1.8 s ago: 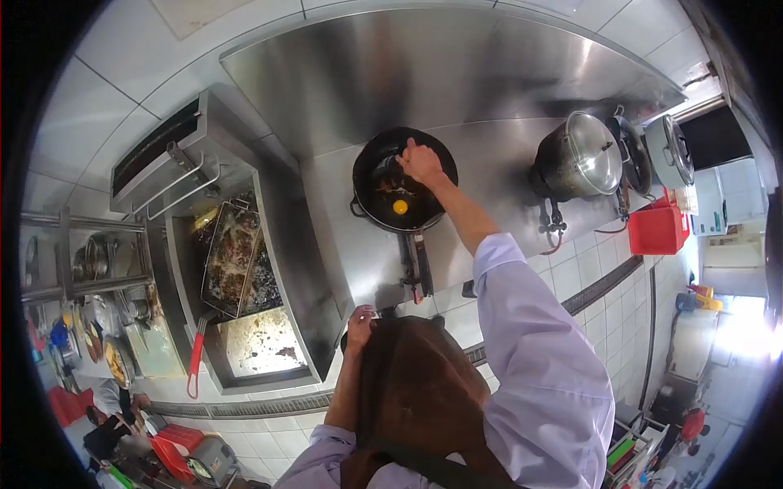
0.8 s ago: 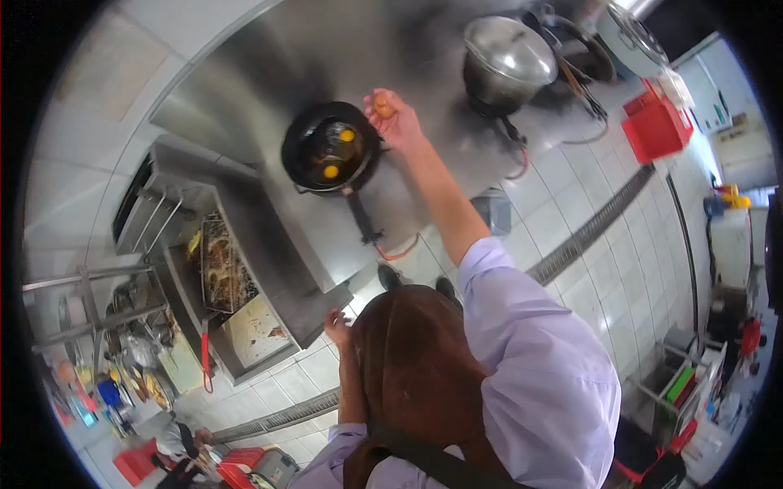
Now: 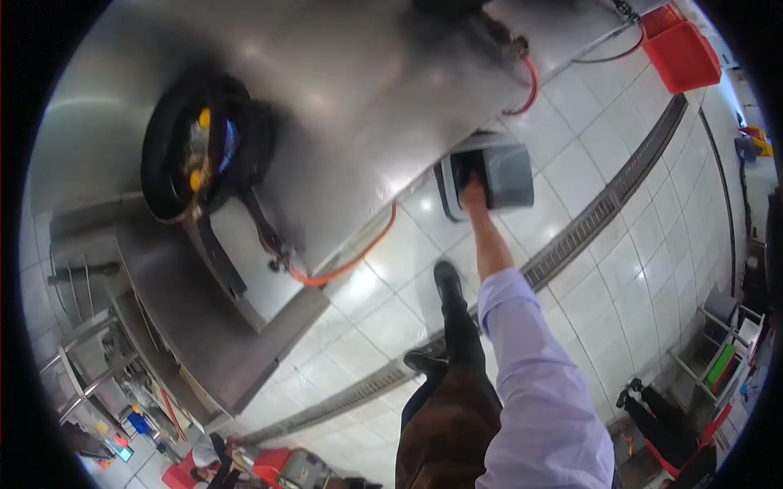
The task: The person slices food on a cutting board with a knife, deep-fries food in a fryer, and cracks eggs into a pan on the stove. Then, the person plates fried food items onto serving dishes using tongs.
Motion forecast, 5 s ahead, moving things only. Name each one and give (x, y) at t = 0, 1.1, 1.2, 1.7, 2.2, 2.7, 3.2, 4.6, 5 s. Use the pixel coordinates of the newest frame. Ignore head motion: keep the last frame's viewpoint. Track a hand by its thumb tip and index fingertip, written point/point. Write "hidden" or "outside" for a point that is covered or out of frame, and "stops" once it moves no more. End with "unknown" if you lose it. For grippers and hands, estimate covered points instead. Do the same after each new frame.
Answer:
short metal tongs: hidden hidden hidden hidden hidden hidden (152, 414) (147, 444) (146, 433)
clump of fried food: hidden hidden hidden hidden (167, 431) (167, 431) (167, 431) (150, 439) (150, 427)
gray trash bin swing lid: (472, 174) (475, 190) (475, 190) (475, 190) (475, 190) hidden hidden hidden hidden
left hand: (396, 455)/(395, 455) outside outside outside (247, 479)/(249, 476) (171, 453)/(166, 451) (165, 445)/(157, 440) (153, 446)/(144, 442) (150, 429)/(146, 426)
right hand: (463, 192)/(471, 178) (348, 429)/(349, 417) (343, 420)/(347, 411) (264, 475)/(261, 471) (175, 436)/(168, 431) (155, 405)/(151, 400) (159, 424)/(155, 420) (148, 446)/(145, 441) (146, 434)/(145, 432)

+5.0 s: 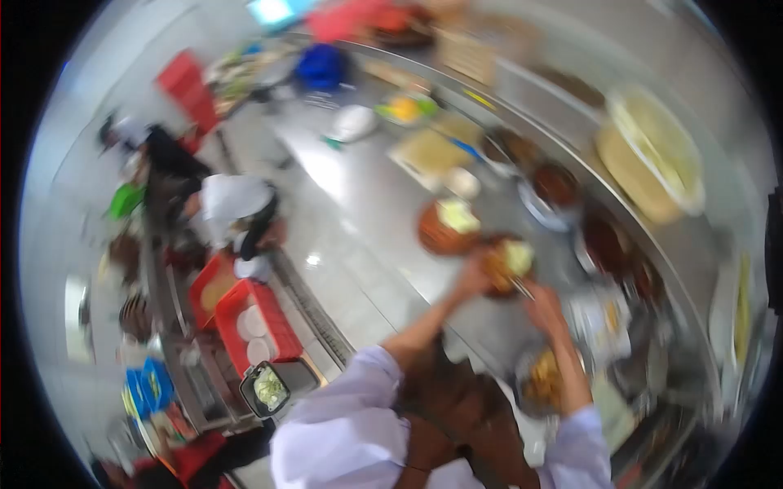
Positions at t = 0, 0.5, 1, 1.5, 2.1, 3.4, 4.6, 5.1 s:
short metal tongs: (522, 289) (521, 283) (519, 289) (517, 296) (507, 282) (561, 413) (541, 408) (546, 416)
clump of fried food: (495, 268) (506, 263) (507, 270) (506, 277) (489, 265) (556, 381) (556, 381) hidden
left hand: (497, 271)/(495, 250) (501, 273)/(503, 243) (500, 276)/(504, 253) (500, 282)/(504, 259) (486, 272)/(492, 243) (551, 348)/(579, 338) (448, 306)/(458, 297) (448, 320)/(459, 311)
right hand: (528, 297)/(521, 281) (528, 297)/(527, 283) (523, 304)/(524, 289) (521, 308)/(522, 291) (512, 296)/(515, 287) (556, 421)/(568, 411) (537, 418)/(546, 414) (544, 427)/(539, 421)

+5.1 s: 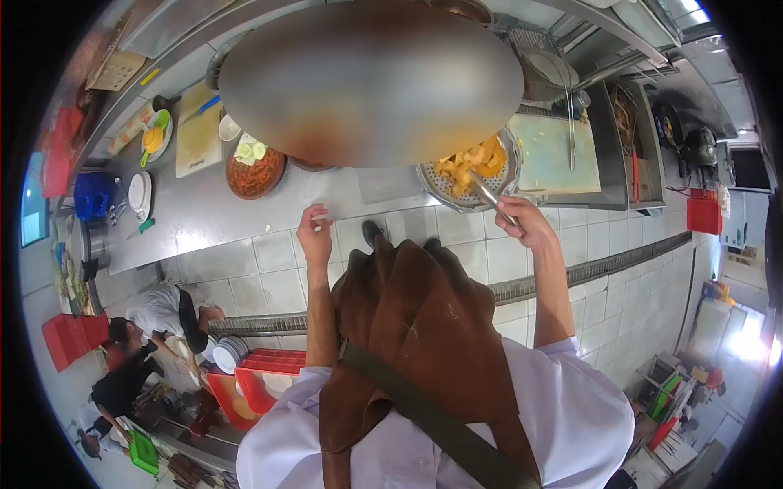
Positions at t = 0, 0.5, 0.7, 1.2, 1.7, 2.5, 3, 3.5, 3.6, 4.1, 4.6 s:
short metal tongs: (488, 196) (315, 156) (306, 154) (489, 198) (495, 198) (348, 151) (323, 147) (497, 164) (508, 178) (482, 164) (327, 149)
small fried food piece: (462, 178) (303, 149) stops
small fried food piece: hidden hidden hidden hidden (469, 179) (323, 149) (311, 152) (310, 149) (312, 147) (307, 152) (307, 152)
small fried food piece: hidden hidden hidden hidden hidden hidden hidden hidden hidden (460, 150) (311, 148)
left hand: (324, 220)/(322, 205) (286, 203)/(281, 189) (283, 200)/(278, 185) (412, 169)/(419, 148) (458, 174)/(473, 160) (322, 157)/(316, 135) (299, 159)/(295, 154) (310, 156)/(309, 147) (315, 156)/(314, 147) (291, 175)/(290, 166) (291, 177)/(289, 164)
right hand: (498, 206)/(489, 206) (325, 164)/(330, 155) (316, 164)/(323, 153) (500, 214)/(505, 193) (513, 224)/(509, 206) (368, 160)/(357, 143) (344, 154)/(331, 137) (492, 178)/(501, 160) (510, 194)/(519, 178) (484, 182)/(485, 161) (344, 154)/(347, 151)

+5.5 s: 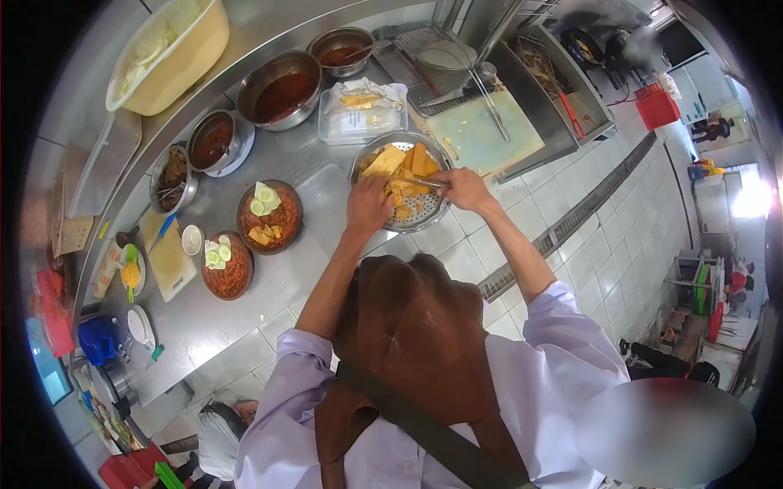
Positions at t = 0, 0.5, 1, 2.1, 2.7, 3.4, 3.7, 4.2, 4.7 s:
short metal tongs: (427, 182) (437, 182) (441, 163) (400, 167) (338, 191) (275, 226) (276, 222) (263, 222) (407, 187)
small fried food piece: hidden hidden hidden (370, 158) (315, 193) (269, 229) (273, 229) (276, 225) (279, 221)
left hand: (390, 196)/(388, 179) (405, 192)/(400, 174) (397, 188)/(386, 168) (372, 164)/(350, 145) (316, 206)/(292, 195) (269, 247)/(256, 240) (260, 245)/(253, 237) (267, 244)/(261, 237) (276, 234)/(274, 227)
right hand: (441, 194)/(434, 180) (451, 194)/(441, 179) (455, 178)/(445, 164) (417, 180)/(403, 169) (354, 200)/(347, 196) (288, 231)/(289, 224) (289, 230)/(292, 222) (279, 229)/(277, 216) (419, 206)/(416, 183)

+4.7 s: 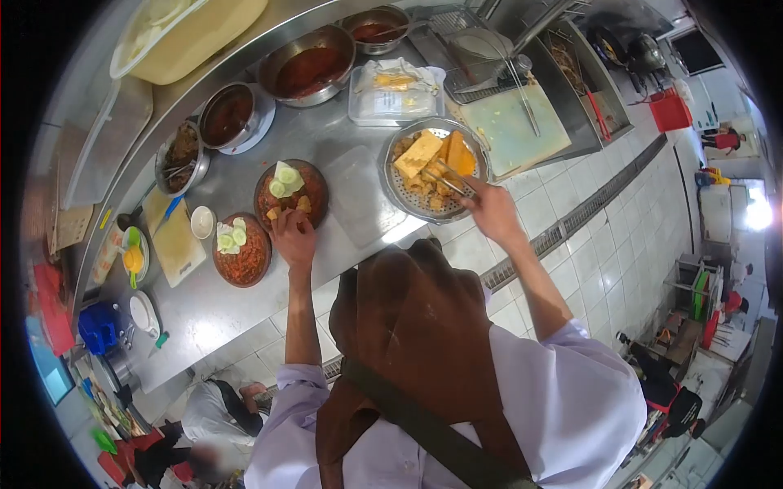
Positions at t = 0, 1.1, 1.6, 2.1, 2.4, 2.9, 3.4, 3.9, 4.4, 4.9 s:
short metal tongs: (453, 181) (460, 187) (464, 189) (460, 202) (455, 201) (462, 199) (451, 191) hidden hidden hidden
left hand: (301, 220)/(300, 213) (241, 254)/(258, 221) (278, 211)/(304, 181) (380, 178)/(387, 163) (412, 193)/(408, 179) (416, 202)/(412, 186) (415, 195)/(407, 177) (460, 197)/(469, 175) (446, 216)/(455, 186) (466, 195)/(468, 169)
right hand: (464, 201)/(462, 178) (473, 202)/(471, 183) (473, 209)/(471, 193) (471, 221)/(471, 206) (467, 225)/(469, 213) (475, 219)/(473, 201) (457, 208)/(459, 184) (473, 199)/(477, 180) (469, 189)/(473, 173) (515, 179)/(524, 165)

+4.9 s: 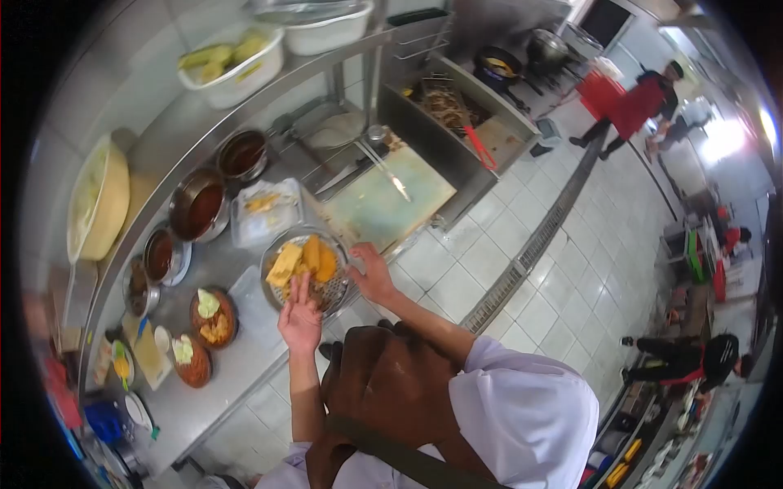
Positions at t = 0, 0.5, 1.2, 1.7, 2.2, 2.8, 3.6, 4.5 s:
left hand: (287, 300)/(295, 274) (337, 250)/(344, 231) (396, 184)/(387, 174) (434, 161)/(422, 152) (478, 142)/(467, 132) (494, 136)/(481, 125) (501, 136)/(489, 127) (499, 144)/(487, 141)
right hand: (351, 266)/(354, 250) (463, 210)/(465, 202) (420, 164)/(421, 151) (406, 158)/(401, 130) (470, 134)/(475, 109) (498, 114)/(506, 90) (503, 89)/(508, 75) (506, 103)/(506, 92)

